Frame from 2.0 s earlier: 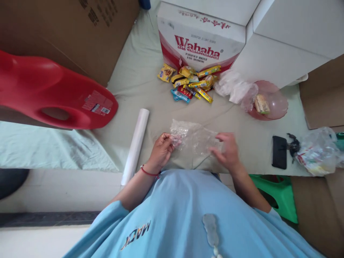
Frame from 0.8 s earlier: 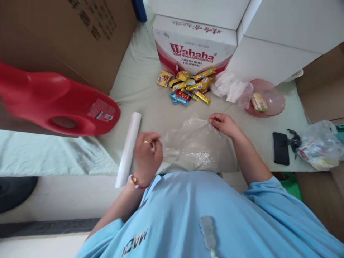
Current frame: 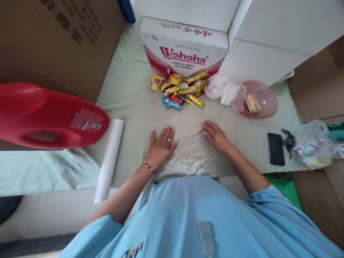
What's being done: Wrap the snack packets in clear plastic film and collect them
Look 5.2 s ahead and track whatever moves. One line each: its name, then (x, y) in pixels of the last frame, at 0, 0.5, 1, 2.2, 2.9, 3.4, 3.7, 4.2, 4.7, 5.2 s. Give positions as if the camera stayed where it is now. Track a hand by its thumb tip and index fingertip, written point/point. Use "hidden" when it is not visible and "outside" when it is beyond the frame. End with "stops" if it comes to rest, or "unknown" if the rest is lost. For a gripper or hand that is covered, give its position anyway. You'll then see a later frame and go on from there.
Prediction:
clear plastic film sheet: (189, 149) (190, 148) (190, 148) (190, 148) (190, 148) (190, 148) (189, 146) (186, 136) (184, 132) (183, 134)
yellow snack packet: (199, 86) (199, 86) (200, 85) (190, 144) (190, 139) stops
right hand: (203, 132)/(199, 124) (208, 92)/(208, 87) (204, 87)/(204, 91) (202, 143)/(203, 143) (195, 145)/(190, 135) (200, 168)/(198, 159) (206, 169)/(201, 168) (208, 135)/(205, 136) (198, 120)/(195, 115) (192, 126)/(191, 128)

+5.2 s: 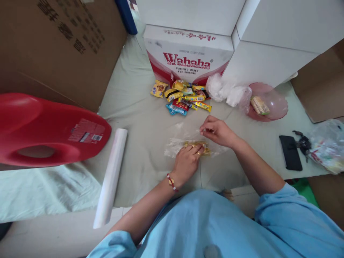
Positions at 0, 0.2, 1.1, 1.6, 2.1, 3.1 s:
clear plastic film sheet: (191, 141) (190, 147) (191, 153) (195, 154) (199, 148) (190, 148)
left hand: (198, 154)/(206, 149) (196, 154)/(203, 152) (166, 160)/(172, 160) (177, 155)/(173, 156) (199, 160)/(205, 152) (187, 166)/(194, 164)
right hand: (201, 132)/(199, 134) (204, 153)/(202, 155) (201, 154)/(193, 151) (200, 164)/(193, 157) (211, 157)/(205, 154) (188, 151)/(188, 147)

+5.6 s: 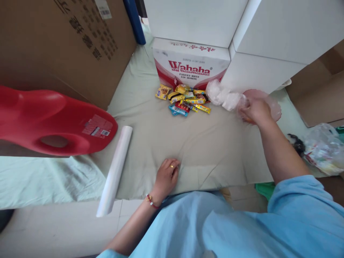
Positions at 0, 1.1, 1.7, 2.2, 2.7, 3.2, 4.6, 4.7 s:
left hand: (176, 167)/(181, 165) (195, 151)/(191, 151) (196, 154)/(190, 149) (201, 152)/(198, 155) (171, 144)/(167, 145) (196, 147)/(193, 137) (173, 167)/(179, 165) (174, 168)/(180, 165)

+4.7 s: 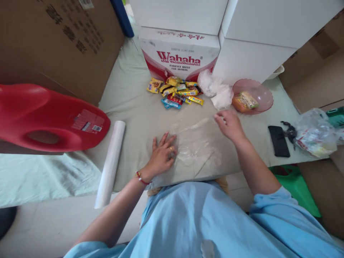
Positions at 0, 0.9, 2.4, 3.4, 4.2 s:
clear plastic film sheet: (198, 145) (192, 145) (186, 147) (186, 147) (191, 143)
yellow snack packet: (173, 81) (173, 81) (182, 78) (195, 134) (190, 137)
left hand: (170, 160)/(176, 156) (171, 124)/(167, 119) (174, 141)/(176, 129) unknown
right hand: (216, 115)/(216, 117) (178, 164)/(173, 155) (185, 81)/(188, 84) (196, 140)/(191, 131) (213, 165)/(208, 163)

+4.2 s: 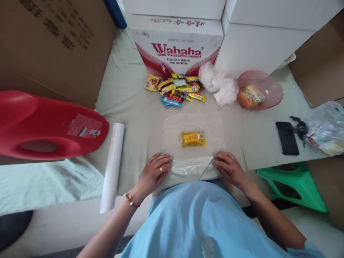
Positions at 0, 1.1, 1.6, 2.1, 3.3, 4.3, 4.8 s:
clear plastic film sheet: (193, 143) (188, 130) (182, 135) (184, 140) (187, 134) (186, 147) (270, 85)
yellow snack packet: (193, 139) (193, 139) (192, 139) (191, 139) (186, 135) (185, 146) (270, 85)
left hand: (167, 170)/(173, 168) (195, 143)/(200, 136) (193, 142)/(197, 141) unknown
right hand: (217, 166)/(213, 164) (194, 120)/(193, 116) (197, 138)/(189, 136) (195, 148)/(186, 144) (194, 129)/(194, 131) (194, 142)/(190, 137) (272, 88)/(274, 80)

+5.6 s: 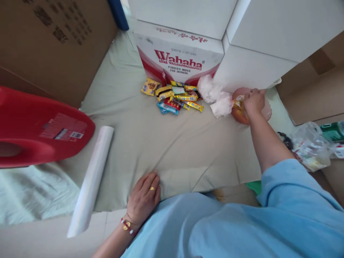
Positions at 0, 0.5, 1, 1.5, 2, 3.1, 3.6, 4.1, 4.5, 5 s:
clear plastic film sheet: (221, 107) (221, 107) (213, 135) (190, 151) (185, 160) (189, 156) (192, 154) (191, 151) (184, 151) (177, 155)
small crumpled plastic film wad: hidden hidden (218, 140) (213, 143) (219, 118) stops
left hand: (156, 184)/(163, 177) (157, 183)/(163, 177) (168, 165)/(171, 161) (177, 151)/(175, 152) (174, 152)/(173, 153) (191, 173)/(189, 168) (187, 164)/(187, 167) (158, 153)/(153, 154) (162, 152)/(155, 151) (152, 148)/(148, 150)
right hand: (250, 92)/(248, 94) (227, 109)/(224, 108) (222, 143)/(221, 140) (219, 144)/(217, 143) (197, 163)/(194, 154) (202, 157)/(202, 160) (205, 154)/(205, 158) (214, 158)/(214, 161) (201, 154)/(203, 150) (189, 159)/(187, 154)

